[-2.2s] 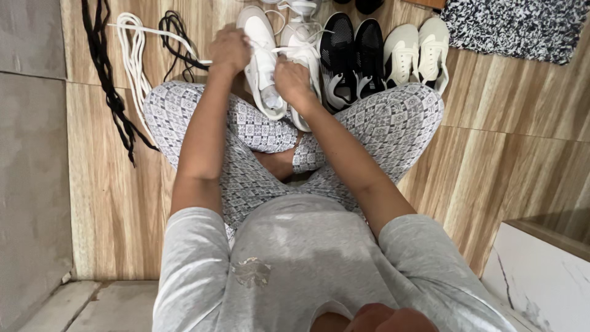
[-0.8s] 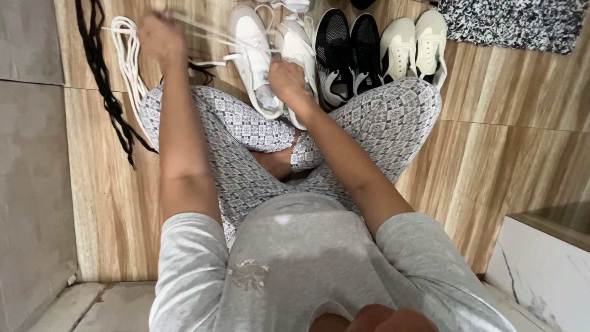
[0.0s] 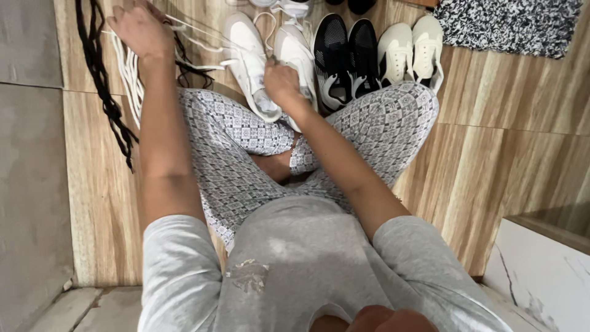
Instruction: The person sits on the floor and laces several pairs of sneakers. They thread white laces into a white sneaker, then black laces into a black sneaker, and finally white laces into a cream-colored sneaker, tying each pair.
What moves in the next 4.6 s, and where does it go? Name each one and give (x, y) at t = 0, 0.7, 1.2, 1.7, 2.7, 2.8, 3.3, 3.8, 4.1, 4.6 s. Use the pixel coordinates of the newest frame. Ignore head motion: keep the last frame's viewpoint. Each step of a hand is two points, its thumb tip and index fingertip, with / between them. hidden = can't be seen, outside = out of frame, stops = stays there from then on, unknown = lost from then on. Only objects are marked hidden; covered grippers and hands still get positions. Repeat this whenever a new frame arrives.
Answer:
white shoelace: (201, 39) (206, 59) (210, 39) (210, 56) (334, 33) (306, 46) (302, 58) (273, 53) (265, 49) (266, 50)
left hand: (151, 16)/(151, 16) (248, 64)/(245, 62) (254, 65)/(229, 56) (250, 67)/(234, 62) (248, 79)/(234, 67) (245, 78)/(231, 66) (238, 64)/(222, 50) (239, 52)/(233, 54) (232, 57)/(226, 55) (229, 62)/(228, 58)
right hand: (273, 71)/(274, 63) (275, 76)/(277, 67) (260, 61)/(252, 49) (257, 33)/(255, 38) outside/(392, 1) (327, 12)/(330, 12) (267, 62)/(253, 58) (267, 51)/(267, 51) (261, 37)/(271, 28) (289, 54)/(295, 64)

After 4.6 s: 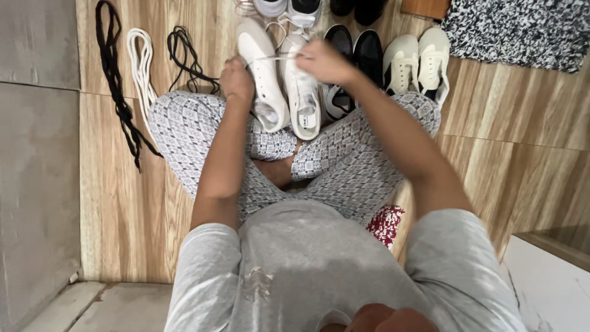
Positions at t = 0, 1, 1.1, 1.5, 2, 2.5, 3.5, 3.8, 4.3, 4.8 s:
white sneaker: (264, 76) (256, 68) (255, 67) (257, 66) (258, 67) (260, 69) (253, 66) (222, 25) (202, 21) outside
white sneaker: (302, 87) (302, 87) (302, 87) (302, 87) (302, 87) (302, 87) (302, 87) (299, 89) (288, 73) outside
white shoelace: (278, 57) (254, 52) (250, 54) (251, 55) (260, 56) (280, 40) (315, 82) (321, 114) (288, 83) (288, 83)
left hand: (241, 69)/(240, 64) (242, 55)/(238, 52) (241, 52)/(240, 52) (255, 56)/(241, 49) (243, 53)/(241, 49) (252, 57)/(258, 43) (252, 88)/(239, 79) (210, 29)/(205, 32) (187, 39)/(185, 39) outside
right hand: (301, 62)/(306, 71) (256, 55)/(256, 49) (256, 58)/(257, 51) (258, 54)/(260, 50) (262, 56)/(259, 54) (296, 39)/(291, 34) (300, 71)/(310, 67) (318, 118)/(319, 108) (307, 80)/(310, 71) outside

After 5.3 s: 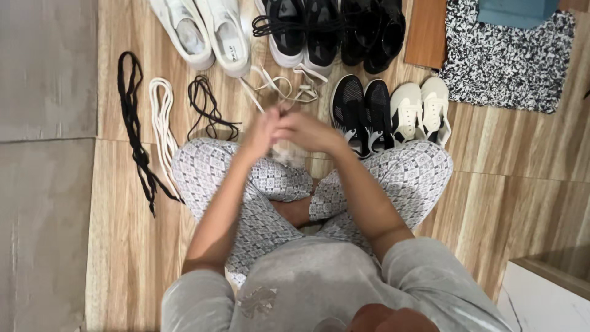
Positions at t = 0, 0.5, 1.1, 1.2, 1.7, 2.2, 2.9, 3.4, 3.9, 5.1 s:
white shoelace: (281, 138) (297, 195) (281, 211) (280, 202) (283, 250) (218, 262) (323, 281) (229, 231) (189, 9) hidden
white shoelace: (293, 88) (277, 98) (266, 121) (272, 135) (281, 168) (221, 169) (327, 158) (239, 138) hidden hidden
black and white mesh sneaker: (349, 113) (349, 113) (349, 113) (349, 113) (349, 113) (349, 113) (349, 113) (349, 113) (349, 113) (264, 127)
black and white mesh sneaker: (378, 114) (378, 114) (378, 114) (378, 114) (378, 114) (378, 114) (378, 114) (378, 114) (378, 114) (296, 119)
left hand: (279, 112)/(283, 122) (307, 190)/(302, 174) (263, 130)/(276, 133) (262, 131)/(277, 134) (241, 145)/(242, 151) (37, 186)/(63, 176) (269, 186)/(282, 193) (154, 100)/(198, 103) (120, 0)/outside (233, 149)/(233, 138)
right hand: (278, 132)/(278, 138) (284, 84)/(284, 82) (274, 152)/(273, 145) (282, 164)/(281, 163) (299, 183)/(296, 191) (354, 163)/(347, 163) (397, 132)/(385, 146) (291, 155)/(285, 154) (306, 154)/(307, 150) (288, 140)/(298, 124)

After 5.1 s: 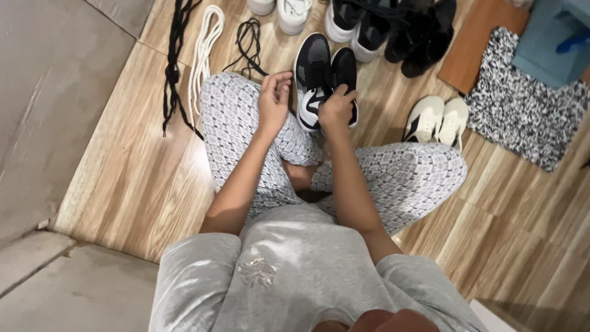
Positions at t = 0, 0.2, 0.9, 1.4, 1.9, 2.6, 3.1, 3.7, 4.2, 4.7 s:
flat black shoelace: (172, 66) (172, 66) (172, 66) (172, 80) (172, 60) (363, 104) (378, 160) (335, 168) (327, 169) (326, 169)
left hand: (285, 85)/(289, 75) (287, 84)/(289, 74) (248, 71)/(253, 66) (171, 114)/(163, 113) (180, 78)/(188, 74) (365, 172)/(370, 148) (237, 123)/(246, 127) (320, 87)/(326, 79) (311, 74)/(312, 67) (319, 68)/(316, 62)
right hand: (329, 103)/(343, 90) (324, 101)/(336, 92) (327, 108)/(334, 112) (323, 118)/(322, 114) (320, 116)/(316, 107) (545, 154)/(533, 135) outside (382, 52)/(383, 51) (333, 66)/(330, 63) (324, 64)/(324, 64)

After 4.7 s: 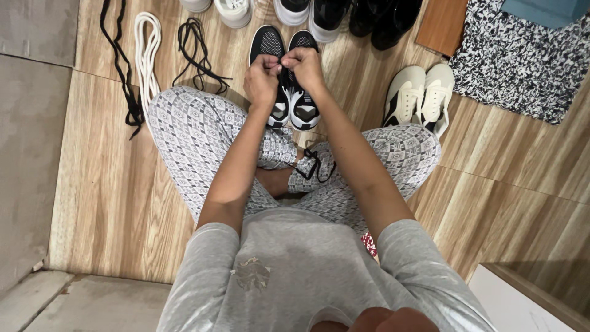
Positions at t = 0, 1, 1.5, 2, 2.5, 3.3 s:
black and white mesh sneaker: (271, 74) (270, 76) (271, 77) (273, 80) (270, 88) (275, 134)
flat black shoelace: (312, 163) (313, 162) (317, 161) (329, 128) (238, 55) (235, 144)
left hand: (278, 67)/(274, 61) (270, 87)/(258, 66) (263, 78)/(259, 65) (263, 67)/(260, 64) (182, 11)/(196, 16) (207, 78)/(210, 89)
right hand: (285, 59)/(284, 60) (272, 67)/(273, 66) (270, 71)/(272, 68) (272, 67)/(272, 68) (281, 94)/(283, 79) (300, 131)/(298, 132)

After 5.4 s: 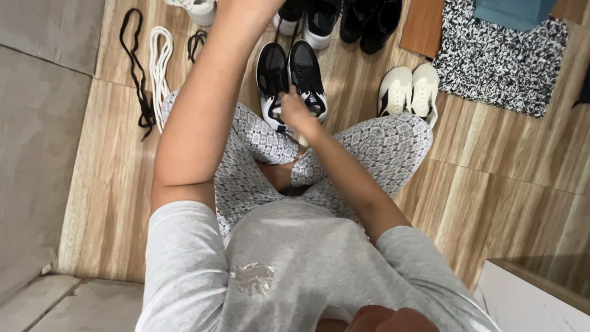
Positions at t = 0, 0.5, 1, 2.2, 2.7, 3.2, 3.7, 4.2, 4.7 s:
flat black shoelace: hidden hidden (257, 72) (240, 73) (226, 75) (226, 77) (210, 51) (238, 76) (241, 84)

